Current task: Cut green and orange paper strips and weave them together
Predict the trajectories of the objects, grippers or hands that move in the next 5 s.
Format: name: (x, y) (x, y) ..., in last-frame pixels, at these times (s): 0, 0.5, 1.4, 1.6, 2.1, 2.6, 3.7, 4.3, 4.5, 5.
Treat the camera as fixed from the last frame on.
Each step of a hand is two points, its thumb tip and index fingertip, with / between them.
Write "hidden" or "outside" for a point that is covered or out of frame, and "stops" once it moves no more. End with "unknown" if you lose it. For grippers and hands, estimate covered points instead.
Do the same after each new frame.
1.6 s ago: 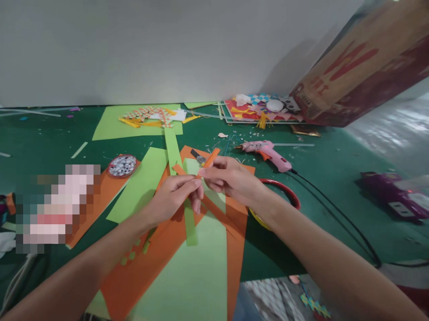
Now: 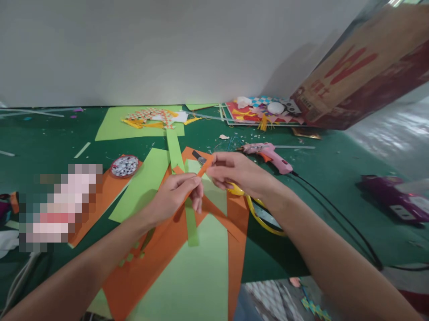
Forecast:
folded orange paper strip: (198, 177) (201, 181) (195, 212) (206, 219) (221, 223) (209, 202) (188, 174) (178, 160) (172, 149) (167, 142)
left hand: (200, 179)/(199, 199) (205, 184)/(201, 204) (205, 177)/(210, 198) (211, 181)/(212, 204) (199, 170)/(197, 181) (183, 158)/(181, 169) (182, 156)/(180, 174) (182, 155)/(180, 173) (190, 161)/(186, 179) (182, 157)/(182, 174)
right hand: (204, 170)/(212, 173) (206, 180)/(208, 183) (202, 164)/(211, 172) (202, 170)/(211, 176) (202, 181)/(204, 182) (199, 183)/(207, 186) (200, 183)/(207, 184) (200, 181)/(209, 183) stops

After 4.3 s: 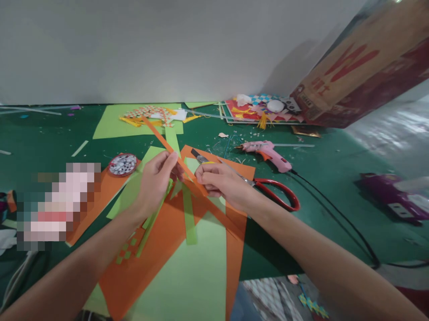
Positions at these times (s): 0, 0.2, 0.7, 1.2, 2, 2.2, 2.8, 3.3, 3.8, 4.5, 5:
folded orange paper strip: (176, 159) (169, 147) (164, 140) (162, 141) (145, 141) (137, 146) (140, 150) (139, 152) (136, 152) (137, 153) (139, 154)
flat orange paper strip: (216, 210) (216, 210) (216, 210) (216, 210) (216, 210) (190, 182) (213, 197) (207, 188) (187, 157) stops
wide green paper strip: (189, 215) (189, 215) (189, 215) (189, 215) (189, 215) (189, 215) (189, 215) (189, 215) (189, 215) (184, 185) (181, 166)
left hand: (179, 153)/(178, 172) (188, 159)/(184, 178) (180, 155)/(180, 173) (177, 152)/(173, 169) (152, 144)/(147, 158) (140, 145)/(131, 155) (144, 148)/(135, 158) stops
right hand: (198, 180)/(206, 182) (197, 179)/(207, 181) (198, 179)/(209, 181) (197, 183)/(203, 185) (189, 186)/(191, 178) (190, 188)/(185, 174) (199, 174)/(191, 154) (195, 160)/(200, 133) (174, 139)/(173, 122) (177, 223)/(179, 194) (173, 185)/(161, 183)

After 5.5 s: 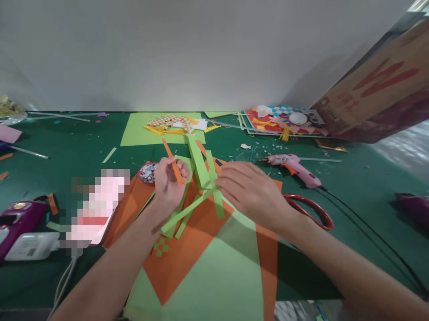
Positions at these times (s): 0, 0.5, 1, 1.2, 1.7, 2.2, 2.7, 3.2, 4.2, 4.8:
folded orange paper strip: (173, 161) (171, 159) (171, 162) (171, 161) (173, 159) (175, 159) (176, 158) (153, 153) (237, 183) (222, 186)
yellow utility knife: (247, 185) (247, 185) (247, 185) (247, 185) (247, 185) (247, 185) (247, 185) (247, 185) (245, 182) (271, 176)
long thin green paper strip: (189, 209) (227, 173) (171, 205) (175, 227) (206, 191) (213, 289) (215, 281) (211, 186) (183, 179) (183, 179)
short green paper strip: (186, 220) (186, 220) (193, 227) (198, 245) (220, 255) (199, 255) (198, 238) (201, 233) (201, 233) hidden
orange paper sheet: (186, 245) (186, 245) (186, 245) (187, 262) (207, 273) (196, 257) (195, 247) (220, 257) stops
left hand: (175, 158)/(170, 166) (173, 156)/(168, 164) (173, 157)/(168, 166) (174, 158)/(169, 167) (178, 156)/(171, 166) (178, 157)/(172, 166) (180, 155)/(174, 165) (161, 144)/(153, 159) (233, 200)/(227, 208) (226, 194)/(220, 208)
right hand: (220, 184)/(216, 188) (216, 186)/(220, 207) (197, 227)/(192, 237) (208, 244)/(196, 246) (237, 221)/(220, 232) (219, 262)/(198, 247) (238, 246)/(208, 235) (234, 205)/(226, 213) (251, 190)/(239, 175) (270, 182)/(263, 164)

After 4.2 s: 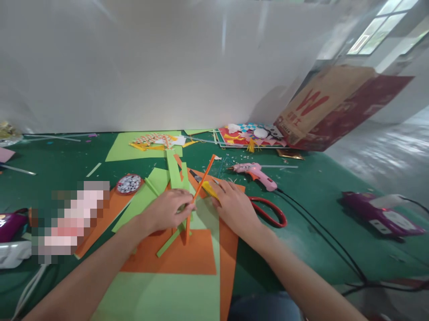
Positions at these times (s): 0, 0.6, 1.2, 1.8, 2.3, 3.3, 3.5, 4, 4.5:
folded orange paper strip: (198, 190) (183, 192) (180, 197) (187, 217) (189, 212) (188, 199) (188, 201) (184, 197) (185, 197)
yellow utility knife: (210, 189) (225, 182) (219, 186) (221, 182) (213, 188) (210, 187) (204, 190) (211, 200) (217, 194)
left hand: (194, 204)/(192, 213) (185, 198)/(183, 212) (185, 201)/(181, 215) (191, 229)/(183, 232) (192, 245)/(198, 217) (190, 232)/(194, 212) (190, 231)/(194, 212) (186, 226)/(190, 210) (185, 225)/(190, 209)
right hand: (216, 196)/(207, 184) (225, 188)/(221, 173) (219, 192)/(216, 176) (224, 180)/(224, 172) (214, 187)/(215, 174) (214, 193)/(215, 177) (209, 195)/(210, 179) (221, 202)/(214, 191) (225, 197)/(221, 187)

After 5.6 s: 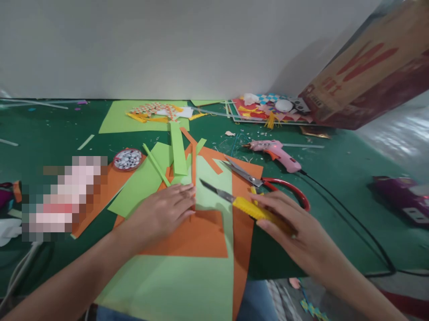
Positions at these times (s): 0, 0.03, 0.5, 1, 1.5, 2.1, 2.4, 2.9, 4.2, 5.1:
yellow utility knife: (245, 206) (245, 212) (251, 245) (250, 244) (250, 245) (240, 261) (237, 261) (238, 261) (239, 255) (235, 243)
left hand: (193, 208)/(196, 203) (193, 208)/(195, 203) (196, 215)/(201, 206) (196, 213)/(201, 206) (197, 214)/(202, 206) (194, 215)/(202, 211) (192, 215)/(201, 212) (193, 215)/(202, 211) (193, 218)/(203, 214) (197, 218)/(203, 215)
right hand: (258, 216)/(246, 201) (260, 220)/(247, 203) (269, 250)/(249, 240) (268, 248)/(249, 239) (269, 250)/(250, 240) (258, 280)/(237, 256) (255, 276)/(233, 251) (257, 275)/(236, 252) (253, 269)/(234, 244) (249, 253)/(230, 233)

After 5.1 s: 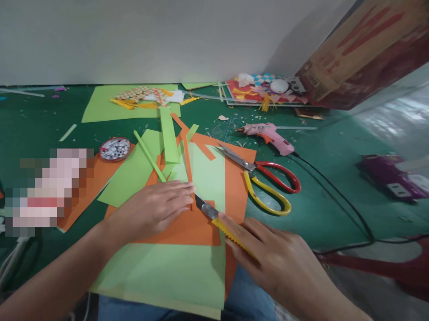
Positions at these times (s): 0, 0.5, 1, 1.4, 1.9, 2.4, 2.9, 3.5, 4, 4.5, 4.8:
yellow utility knife: (225, 227) (225, 227) (224, 226) (223, 222) (221, 213) (223, 215) (222, 215) (218, 204) (217, 202) (220, 212) (220, 211)
left hand: (187, 206)/(194, 202) (186, 213)/(194, 205) (185, 220)/(194, 209) (186, 220)/(194, 209) (186, 221)/(193, 210) (195, 190)/(192, 170) (201, 202)/(192, 171) (201, 202)/(194, 171) (203, 209)/(197, 174) (203, 202)/(196, 177) (201, 203)/(194, 168)
right hand: (237, 236)/(221, 218) (236, 235)/(220, 216) (235, 235)/(220, 216) (234, 230)/(221, 212) (231, 221)/(218, 204) (235, 222)/(219, 205) (235, 220)/(219, 204) (228, 212)/(216, 197) (227, 210)/(215, 193) (233, 217)/(217, 200) (231, 215)/(217, 199)

